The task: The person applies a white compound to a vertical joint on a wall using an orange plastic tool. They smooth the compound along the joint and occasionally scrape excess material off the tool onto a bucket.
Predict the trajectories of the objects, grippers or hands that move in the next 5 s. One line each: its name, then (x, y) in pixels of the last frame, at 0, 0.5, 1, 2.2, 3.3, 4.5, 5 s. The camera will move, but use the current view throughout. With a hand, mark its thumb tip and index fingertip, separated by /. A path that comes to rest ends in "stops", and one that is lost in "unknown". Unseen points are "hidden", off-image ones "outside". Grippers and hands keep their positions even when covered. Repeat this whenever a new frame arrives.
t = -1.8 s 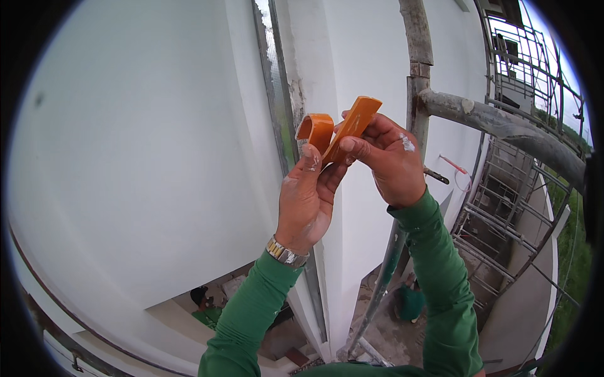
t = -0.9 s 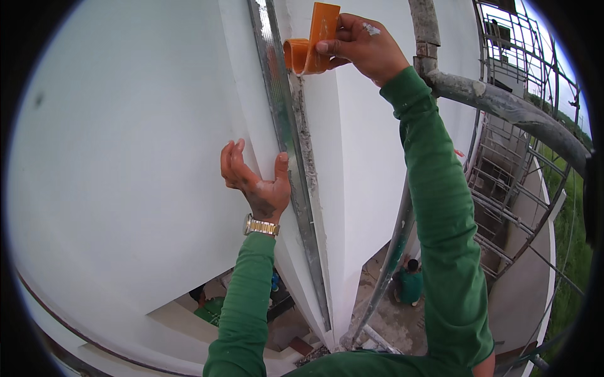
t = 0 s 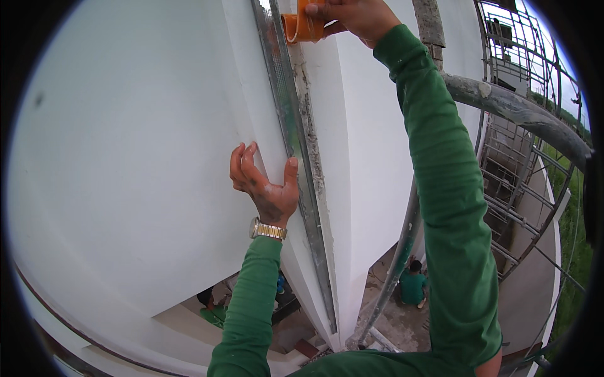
orange curved plastic tool: (304, 24) (296, 4) outside hidden hidden (286, 312) (269, 310)
left hand: (294, 159)/(250, 145) (294, 160)/(250, 145) (292, 162)/(250, 147) (298, 167)/(249, 154) (284, 165)/(239, 154) (277, 325)/(283, 318) (270, 316)/(270, 309)
right hand: (308, 3)/(307, 1) outside outside unknown

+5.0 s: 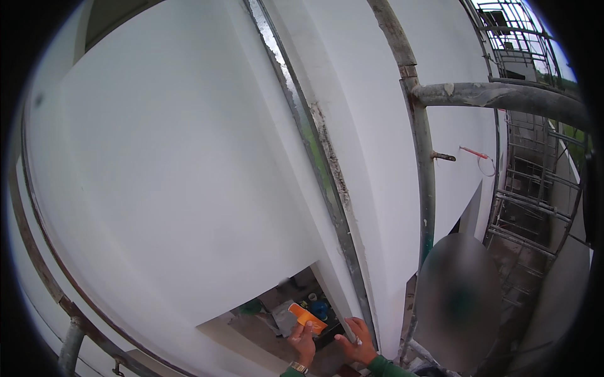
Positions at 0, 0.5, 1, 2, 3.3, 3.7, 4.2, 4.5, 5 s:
orange curved plastic tool: (308, 318) (260, 201) (269, 199) (271, 197) hidden (319, 372) outside outside outside
left hand: (308, 323)/(309, 317) (275, 206)/(268, 197) (286, 199)/(279, 191) (284, 200)/(280, 193) (320, 360)/(318, 356) (326, 375)/(324, 369) outside outside outside
right hand: (337, 337)/(347, 319) (308, 26)/(303, 21) outside outside (470, 288)/(485, 278) (463, 324)/(476, 312) (444, 345)/(451, 331) (460, 328)/(467, 312) (441, 352)/(444, 340)

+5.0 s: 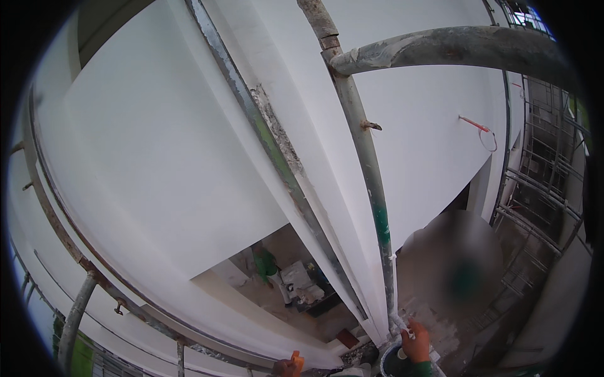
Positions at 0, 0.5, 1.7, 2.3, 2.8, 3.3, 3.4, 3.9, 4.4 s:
orange curved plastic tool: (297, 362) hidden (291, 355) (350, 331) (371, 327) (364, 305) (367, 308) (371, 306) (361, 301)
left hand: (302, 361)/(296, 365) (294, 357)/(291, 362) (291, 355)/(286, 356) (352, 335)/(348, 335) (309, 264)/(304, 257) (280, 220)/(263, 213) (279, 219)/(262, 213) (277, 213)/(273, 211) (279, 213)/(275, 216)
right hand: (403, 333)/(410, 321) (455, 299)/(465, 292) (430, 314)/(442, 304) (350, 345)/(359, 326) (377, 326)/(371, 325) (369, 306)/(366, 305) (369, 309)/(367, 309) (371, 308)/(372, 311) (364, 301)/(366, 308)

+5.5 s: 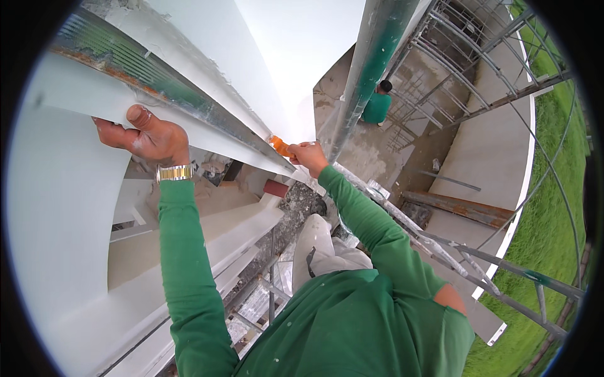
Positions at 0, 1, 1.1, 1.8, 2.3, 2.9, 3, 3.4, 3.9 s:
orange curved plastic tool: (281, 146) (256, 118) (254, 116) (288, 40) (312, 197) (284, 200) (289, 203) (300, 190) (313, 194)
left hand: (132, 103)/(94, 112) (140, 100)/(104, 98) (141, 99)/(103, 99) (156, 88)/(114, 88) (107, 159)/(72, 149) (68, 205)/(56, 226) (71, 196)/(56, 216) (76, 188)/(57, 200) (60, 225)/(43, 240)
right hand: (289, 148)/(292, 151) (264, 106)/(273, 122) (263, 104)/(272, 120) (322, 59)/(295, 65) (316, 211)/(313, 201) (292, 210)/(291, 210) (296, 207)/(295, 211) (302, 191)/(303, 202) (317, 193)/(317, 201)

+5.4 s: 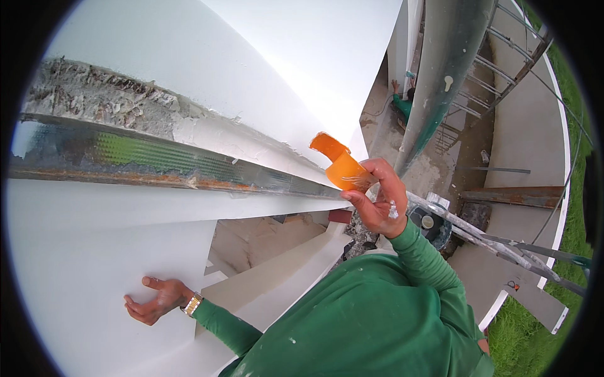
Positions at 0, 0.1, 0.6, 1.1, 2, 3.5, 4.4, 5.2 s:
orange curved plastic tool: (342, 164) (330, 157) (297, 151) (323, 132) (322, 165) (315, 134) (292, 145) (310, 122)
right hand: (347, 192)/(362, 161) (339, 187)/(352, 151) (314, 169)/(323, 127) (324, 167)/(334, 129) (327, 191)/(336, 163) (317, 170)/(328, 131) (303, 178)/(311, 130) (319, 147)/(331, 113)

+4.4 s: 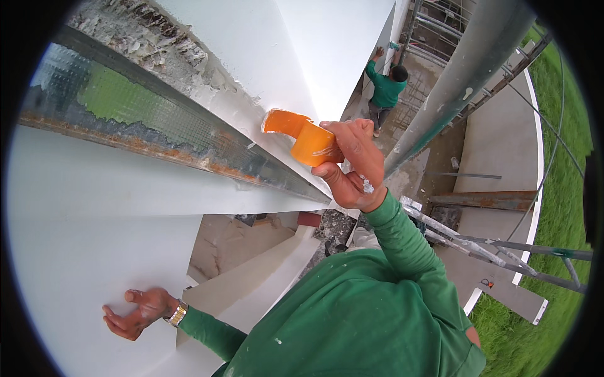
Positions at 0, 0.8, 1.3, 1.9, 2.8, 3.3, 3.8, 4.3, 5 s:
orange curved plastic tool: (302, 138) (318, 116) (383, 210) (414, 271) (433, 244) (444, 227) (430, 217) (422, 238) (405, 230)
left hand: (124, 293)/(103, 305) (122, 294)/(101, 303) (119, 288)/(100, 302) (116, 280)/(100, 291) (267, 295)/(261, 292) (351, 322)/(352, 317) (365, 329)/(368, 328) (336, 323)/(336, 320) (357, 283)/(345, 277)
right hand: (311, 172)/(323, 124) (326, 142)/(339, 109) (383, 213)/(389, 206) (412, 268)/(415, 272) (453, 269)/(459, 268) (441, 223)/(448, 224) (428, 220)/(433, 216) (419, 238)/(425, 237) (409, 222)/(403, 225)

